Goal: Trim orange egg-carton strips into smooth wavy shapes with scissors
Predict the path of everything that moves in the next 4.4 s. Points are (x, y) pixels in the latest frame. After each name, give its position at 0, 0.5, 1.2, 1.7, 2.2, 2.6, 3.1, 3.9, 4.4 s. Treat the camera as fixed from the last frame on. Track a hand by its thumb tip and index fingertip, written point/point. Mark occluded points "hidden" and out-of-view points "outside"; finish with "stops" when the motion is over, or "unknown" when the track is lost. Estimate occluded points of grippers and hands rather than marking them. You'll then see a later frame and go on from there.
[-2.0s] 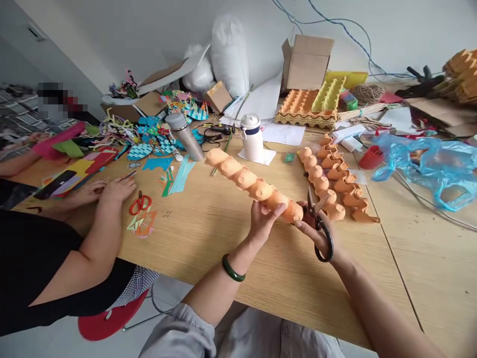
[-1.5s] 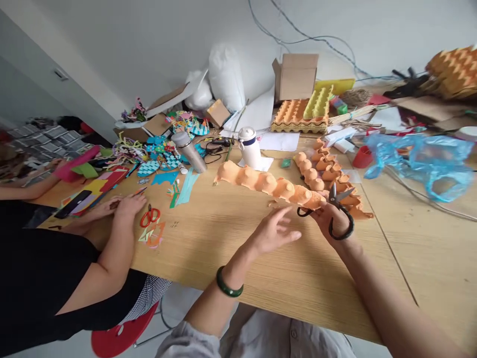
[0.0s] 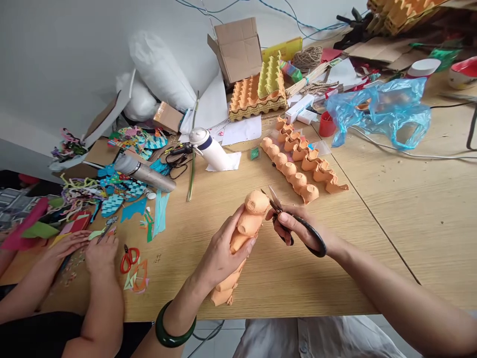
orange egg-carton strip: (238, 247) (246, 253) (247, 260) (243, 257) (245, 261) (238, 271) (238, 261) (254, 236) (259, 202)
black-handled scissors: (285, 219) (290, 220) (292, 218) (287, 218) (287, 219) (283, 215) (283, 211) (294, 200) (312, 199)
left hand: (252, 236)/(246, 204) (257, 241)/(249, 209) (259, 240)/(249, 209) (255, 242)/(249, 211) (258, 243)/(252, 211) (256, 237)/(258, 223) (259, 231)/(257, 209) (253, 187)/(250, 180) (263, 250)/(271, 234)
right hand: (277, 214)/(273, 224) (278, 216)/(285, 234) (274, 208)/(274, 227) (271, 217)/(282, 229) (270, 211)/(275, 227) (269, 207)/(276, 219) (271, 202)/(272, 205) (278, 197)/(281, 201) (294, 188)/(291, 183)

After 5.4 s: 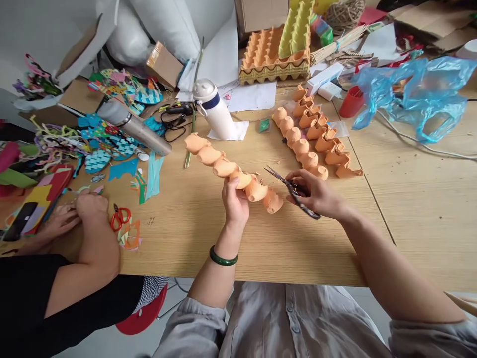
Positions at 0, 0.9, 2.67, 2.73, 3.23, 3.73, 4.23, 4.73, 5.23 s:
orange egg-carton strip: (233, 173) (229, 175) (249, 195) (245, 187) stops
black-handled scissors: (294, 189) (279, 200) (302, 199) stops
smartphone: hidden (438, 203) outside outside (297, 251) (231, 256) (209, 260) (205, 259) (186, 250)
left hand: (236, 177)/(238, 170) (230, 176)/(234, 173) (276, 200)/(260, 178) (290, 208)/(278, 182) (258, 209)/(277, 196) (211, 213)/(232, 194) (198, 220)/(216, 202) (195, 221)/(215, 202) (188, 215)/(195, 218)
right hand: (284, 199)/(287, 183) (282, 204)/(274, 190) (467, 254)/outside (447, 251)/outside (295, 245)/(348, 231) (250, 268)/(274, 241) (242, 284)/(250, 251) (240, 284)/(246, 252) (223, 278)/(211, 249)

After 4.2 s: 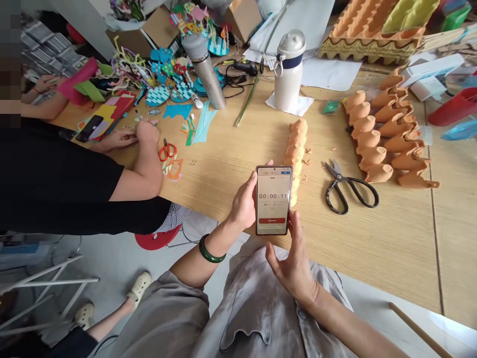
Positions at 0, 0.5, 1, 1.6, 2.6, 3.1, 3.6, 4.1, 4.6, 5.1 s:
orange egg-carton strip: (295, 159) (295, 159) (295, 159) (295, 159) (323, 157) (341, 156) (321, 150) (329, 148) (326, 154) (327, 155)
black-handled scissors: (346, 186) (346, 186) (346, 186) (346, 186) (388, 171) (363, 177) (379, 184) (348, 198) (349, 201) (352, 200)
smartphone: (273, 200) (269, 198) (233, 194) (229, 187) stops
left hand: (255, 170)/(273, 161) (254, 169)/(272, 162) (238, 167)/(237, 174) (245, 187)/(224, 160) unknown
right hand: (269, 241)/(298, 213) (267, 240)/(293, 213) (254, 230)/(257, 200) (334, 212)/(338, 189) (372, 163)/(364, 162) (350, 175)/(352, 167) (355, 182)/(372, 160) (348, 196)/(343, 175) (349, 198)/(347, 173) (359, 195)/(354, 179)

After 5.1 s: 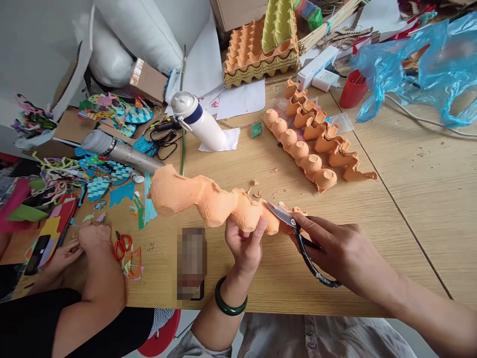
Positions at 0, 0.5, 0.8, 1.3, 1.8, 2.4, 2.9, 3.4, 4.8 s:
orange egg-carton strip: (246, 211) (247, 211) (249, 208) (262, 210) (265, 220) (264, 221) (267, 222) (271, 221) (259, 235)
black-handled scissors: (302, 235) (303, 231) (304, 232) (319, 210) (297, 216) (293, 217) (292, 216) (293, 216) (289, 224)
left hand: (264, 218)/(247, 202) (270, 218)/(253, 202) (271, 217)/(254, 198) (258, 204)/(258, 189) (258, 205)/(269, 198) (247, 197)/(269, 194) (254, 198)/(274, 193) (257, 197)/(273, 196) (252, 209)/(268, 195)
right hand: (303, 232)/(291, 212) (293, 230)/(293, 207) (297, 228)/(293, 210) (301, 213)/(299, 196) (293, 219)/(283, 202) (294, 215)/(284, 199) (291, 213)/(284, 198) (293, 216)/(287, 206) (265, 222)/(286, 224)

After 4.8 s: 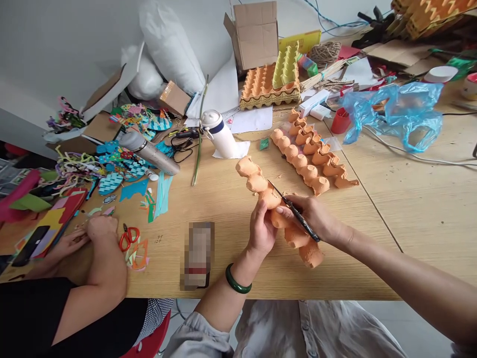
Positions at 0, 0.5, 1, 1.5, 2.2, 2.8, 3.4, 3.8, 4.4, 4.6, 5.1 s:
orange egg-carton strip: (276, 207) (272, 207) (268, 205) (263, 200) (266, 204) (263, 203) (262, 203) (252, 200) stops
black-handled scissors: (294, 210) (298, 204) (298, 213) (288, 215) (288, 215) (306, 207) (300, 221) (313, 222) (304, 226) (303, 227) (300, 226)
left hand: (265, 197)/(276, 191) (260, 193)/(273, 190) (259, 194)/(268, 192) (259, 195)/(265, 190) (263, 194)/(270, 194) (248, 191)/(260, 189) (247, 194)/(258, 186) (236, 191)/(246, 185) (239, 192)/(251, 185) stops
right hand: (275, 209)/(289, 216) (278, 203)/(286, 205) (280, 215)/(289, 211) (270, 217)/(287, 210) (274, 214)/(288, 215) (288, 207)/(296, 208) (301, 221)/(294, 209) (297, 224)/(298, 216) (284, 230)/(301, 238) (283, 229)/(302, 240) (282, 222)/(301, 237)

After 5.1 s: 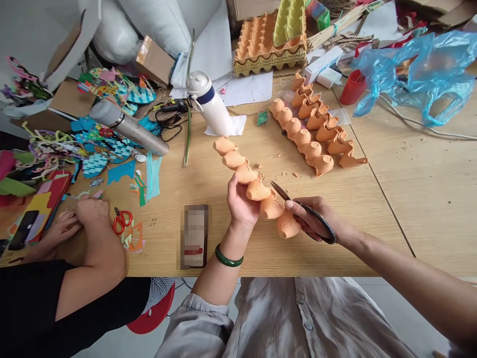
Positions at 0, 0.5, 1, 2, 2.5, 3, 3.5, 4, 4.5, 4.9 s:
orange egg-carton strip: (253, 183) (253, 182) (251, 183) (247, 182) (248, 185) (245, 181) (243, 181) (261, 177) (254, 160) (255, 154)
black-handled scissors: (302, 209) (303, 217) (301, 218) (301, 216) (294, 216) (310, 210) (310, 227) (317, 217) (320, 221) (318, 227)
left hand: (236, 171)/(250, 166) (236, 172)/(247, 167) (234, 171)/(246, 172) (229, 169)/(242, 170) (231, 172)/(245, 172) (228, 167)/(241, 172) (225, 167)/(239, 170) (265, 176)/(260, 168) (273, 183)/(248, 157) (278, 189)/(244, 155)
right hand: (283, 205)/(302, 220) (301, 219)/(294, 209) (301, 216)/(296, 209) (305, 215)/(293, 204) (296, 212)/(287, 205) (298, 213)/(297, 202) (303, 226)/(302, 232) (299, 217)/(302, 225) (299, 224)/(300, 221) (298, 224)/(303, 233)

